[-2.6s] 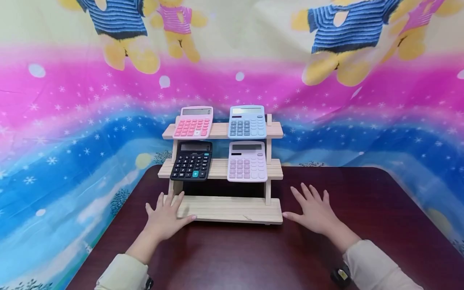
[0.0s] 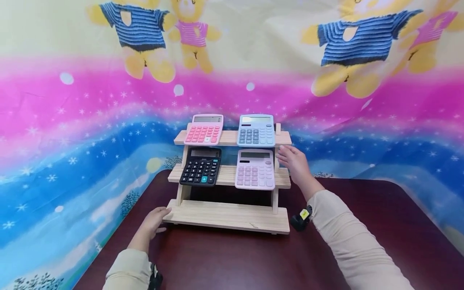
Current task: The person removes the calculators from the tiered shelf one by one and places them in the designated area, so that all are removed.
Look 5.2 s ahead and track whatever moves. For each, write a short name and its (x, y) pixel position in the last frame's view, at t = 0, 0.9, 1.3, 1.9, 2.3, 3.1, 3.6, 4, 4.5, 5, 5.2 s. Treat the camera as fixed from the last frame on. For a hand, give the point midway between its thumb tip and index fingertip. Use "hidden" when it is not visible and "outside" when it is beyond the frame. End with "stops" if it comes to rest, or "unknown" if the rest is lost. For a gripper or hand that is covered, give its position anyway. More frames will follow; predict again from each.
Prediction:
light blue calculator: (256, 130) (256, 130) (256, 130) (256, 132) (256, 131) (258, 130) (261, 131) (265, 134) (275, 140) (286, 150) (292, 154)
right hand: (285, 146) (279, 140) (279, 140) (276, 141) (276, 141) (278, 141) (284, 142) (290, 146) (302, 154) (313, 166) (320, 172)

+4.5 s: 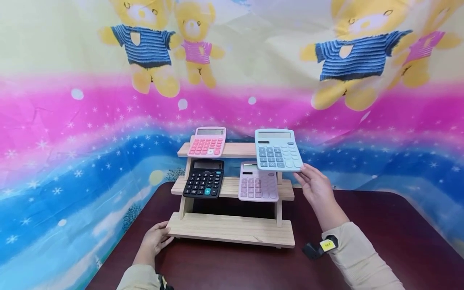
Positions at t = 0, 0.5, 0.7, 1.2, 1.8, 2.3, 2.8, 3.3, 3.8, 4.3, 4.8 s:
light blue calculator: (278, 150) (289, 160) (294, 164) (307, 174) (321, 186) (324, 199) (323, 205) (322, 210) (320, 213) stops
right hand: (304, 164) (316, 176) (323, 182) (338, 194) (352, 208) (354, 219) (350, 223) (348, 228) (346, 229) stops

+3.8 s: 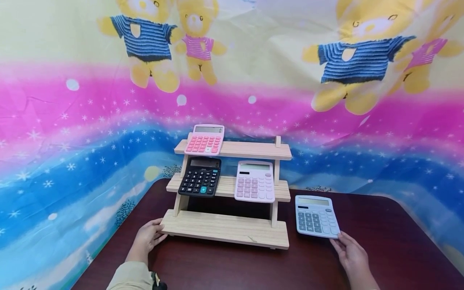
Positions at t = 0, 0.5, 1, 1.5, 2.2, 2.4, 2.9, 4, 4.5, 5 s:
right hand: (341, 233) (341, 233) (339, 233) (339, 234) (339, 237) (340, 240) (343, 238) (321, 206) (303, 193) (283, 186)

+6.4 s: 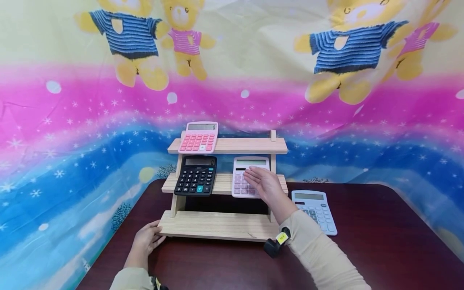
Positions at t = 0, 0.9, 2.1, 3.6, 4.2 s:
right hand: (253, 168) (237, 158) (220, 152) (213, 150) (216, 150)

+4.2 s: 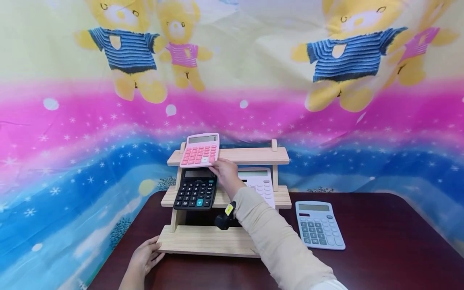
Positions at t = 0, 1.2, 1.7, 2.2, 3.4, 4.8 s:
pink calculator with bright pink keys: (200, 150) (213, 158) (228, 158) (251, 164) (311, 176) (352, 203)
right hand: (215, 160) (235, 171) (251, 175) (275, 181) (338, 198) (381, 229)

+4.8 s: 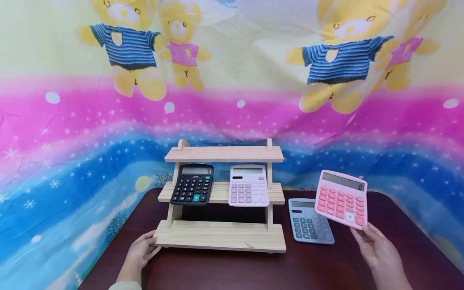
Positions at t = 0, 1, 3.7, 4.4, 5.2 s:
pink calculator with bright pink keys: (341, 199) hidden (357, 223) stops

